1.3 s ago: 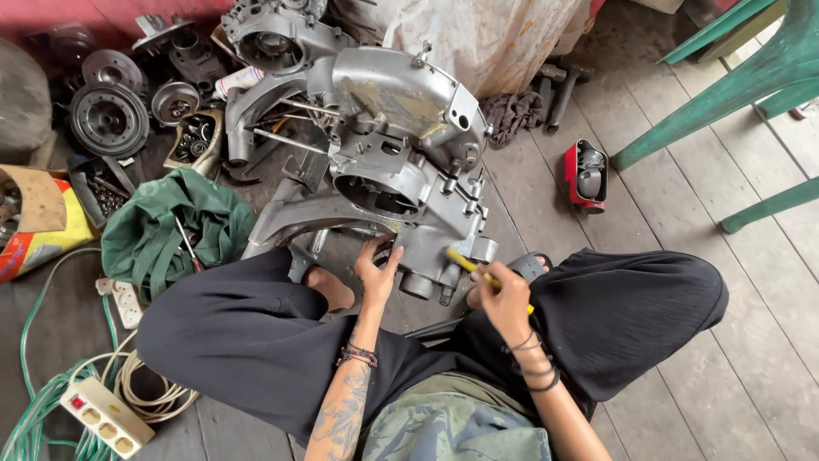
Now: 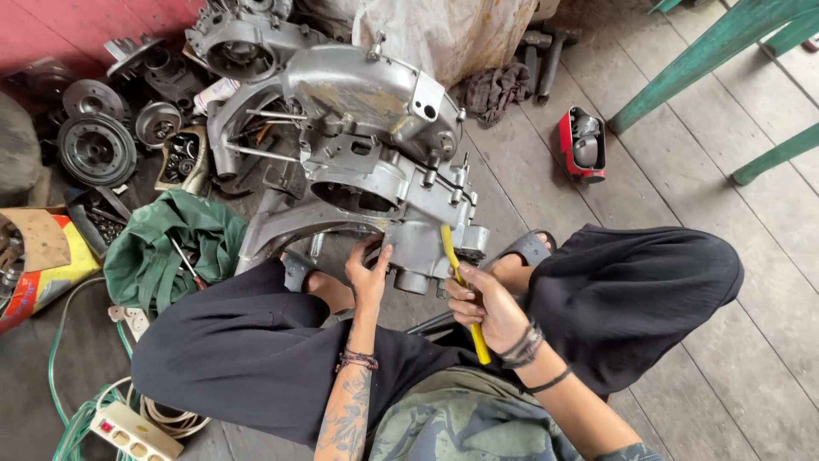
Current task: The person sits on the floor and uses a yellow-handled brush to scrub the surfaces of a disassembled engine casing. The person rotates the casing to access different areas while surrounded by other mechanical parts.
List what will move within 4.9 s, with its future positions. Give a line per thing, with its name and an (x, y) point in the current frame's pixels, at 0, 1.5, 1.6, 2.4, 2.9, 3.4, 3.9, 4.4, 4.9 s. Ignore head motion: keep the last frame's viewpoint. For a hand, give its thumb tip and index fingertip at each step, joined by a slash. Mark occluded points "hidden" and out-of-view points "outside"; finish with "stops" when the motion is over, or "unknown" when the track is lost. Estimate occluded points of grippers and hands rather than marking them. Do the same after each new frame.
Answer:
yellow-handled brush: (463, 292) (435, 307) (429, 319) (438, 311) (439, 312) (437, 323) (439, 327) (448, 286) (452, 307)
right hand: (455, 265)/(450, 273) (444, 283)/(435, 292) (439, 291)/(425, 306) (443, 286)/(435, 298) (443, 283)/(435, 296) (440, 294)/(431, 308) (431, 300)/(426, 317) (439, 284)/(449, 287) (441, 303)/(452, 307)

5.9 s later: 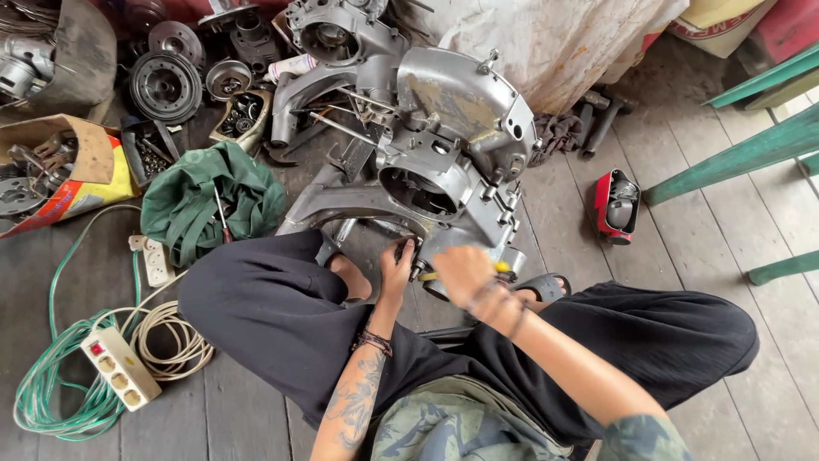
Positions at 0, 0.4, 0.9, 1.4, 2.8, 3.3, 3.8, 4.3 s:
yellow-handled brush: (463, 271) (432, 260) (442, 258) (452, 269) (490, 263) (482, 276) (399, 279) (381, 266)
left hand: (409, 239)/(413, 238) (403, 237)/(415, 237) (403, 237)/(412, 238) (406, 238)/(413, 239) (405, 238)/(413, 236) (389, 239)/(401, 235) (403, 251)/(409, 259) (391, 256)/(396, 239)
right hand: (442, 273)/(448, 276) (419, 261)/(419, 268) (431, 256)/(434, 259) (431, 279)/(436, 264) (470, 261)/(472, 257) (466, 270)/(468, 267) (433, 302)/(424, 274) (541, 256)/(538, 248)

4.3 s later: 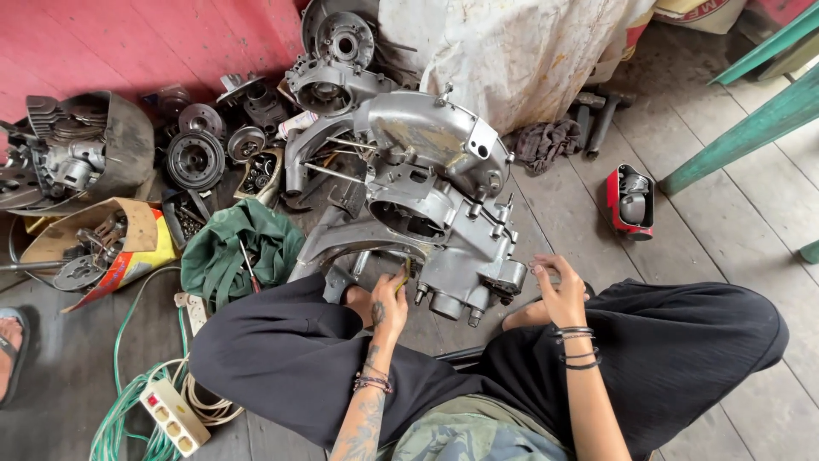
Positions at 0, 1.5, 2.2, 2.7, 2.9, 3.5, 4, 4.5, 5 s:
yellow-handled brush: (392, 295) (381, 309) (383, 310) (387, 304) (386, 303) (398, 291) (388, 299) (391, 304) (382, 307)
left hand: (400, 284)/(403, 267) (404, 292)/(408, 290) (406, 289)/(410, 287) (408, 284)/(413, 284) (409, 279)/(412, 277) (423, 272)/(427, 266) (411, 279)/(413, 278) (416, 295)/(413, 291) (405, 289)/(411, 289)
right hand: (540, 265)/(537, 258) (527, 263)/(524, 260) (524, 262)/(525, 263) (523, 261)/(524, 261) (522, 261)/(523, 261) (524, 260)/(525, 260) (524, 261)/(528, 259) (524, 259)/(527, 258) (524, 261)/(520, 262)

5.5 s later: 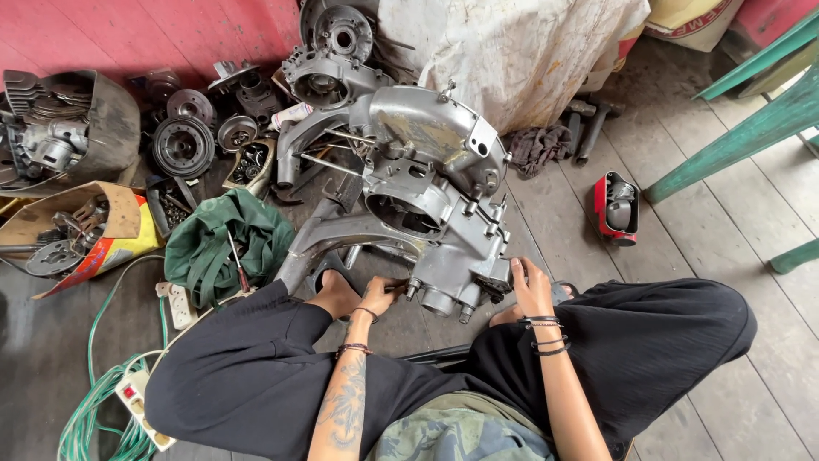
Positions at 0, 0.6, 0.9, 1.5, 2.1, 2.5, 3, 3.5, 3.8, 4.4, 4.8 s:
yellow-handled brush: (375, 297) (378, 290) (379, 293) (379, 296) (377, 292) (369, 287) (380, 287) (394, 276) (387, 265) (381, 263) (390, 267)
left hand: (405, 286)/(407, 282) (406, 279)/(409, 277) (407, 281)/(409, 277) (407, 288)/(412, 287) (408, 282)/(411, 280) (398, 272)/(401, 268) (410, 279)/(411, 271) (429, 279)/(427, 274) (425, 260)/(418, 258) (419, 263)/(413, 261) (426, 274)/(421, 271)

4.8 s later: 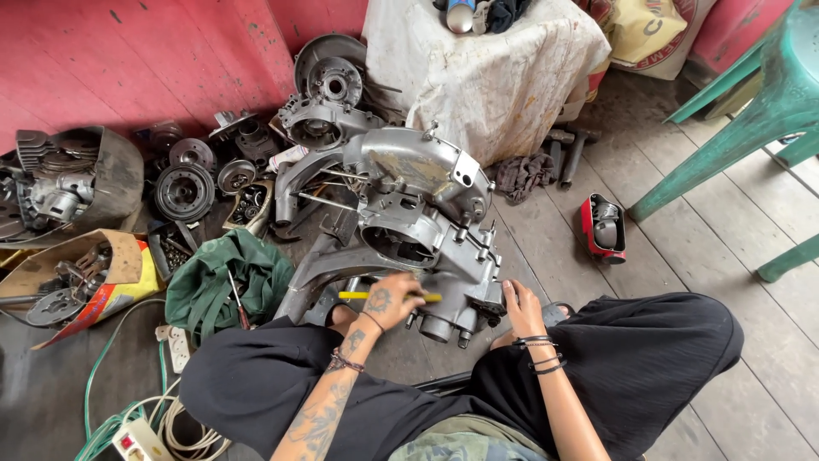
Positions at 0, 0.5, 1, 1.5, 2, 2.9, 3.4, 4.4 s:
yellow-handled brush: (390, 296) (439, 308) (491, 310) (491, 318) (496, 312) (496, 317) (474, 310) (502, 305)
left hand: (425, 301)/(420, 298) (451, 282)/(443, 274) (397, 272)/(395, 271) (423, 275)/(417, 284) (419, 278)/(422, 283) (418, 273)/(417, 282) (423, 262)/(412, 280) (422, 266)/(412, 280)
right hand: (503, 281)/(503, 280) (459, 296)/(461, 285) (457, 296)/(461, 290) (452, 307)/(458, 307) (464, 293)/(465, 292) (468, 297)/(465, 295) (455, 299)/(460, 301) (470, 286)/(476, 293)

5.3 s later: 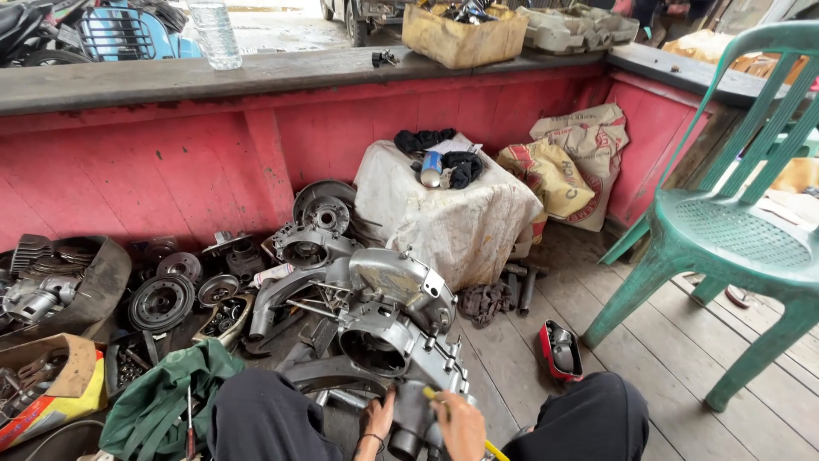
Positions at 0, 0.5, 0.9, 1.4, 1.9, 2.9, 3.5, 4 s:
yellow-handled brush: (466, 425) (445, 442) (447, 435) (455, 416) (430, 437) (431, 436) (450, 422) (434, 435)
right hand: (435, 404)/(434, 401) (415, 426)/(416, 429) (420, 420)/(422, 423) (438, 403)/(442, 403) (411, 430)/(416, 432) (416, 431)/(420, 433) (434, 410)/(437, 410) (417, 426)/(421, 431)

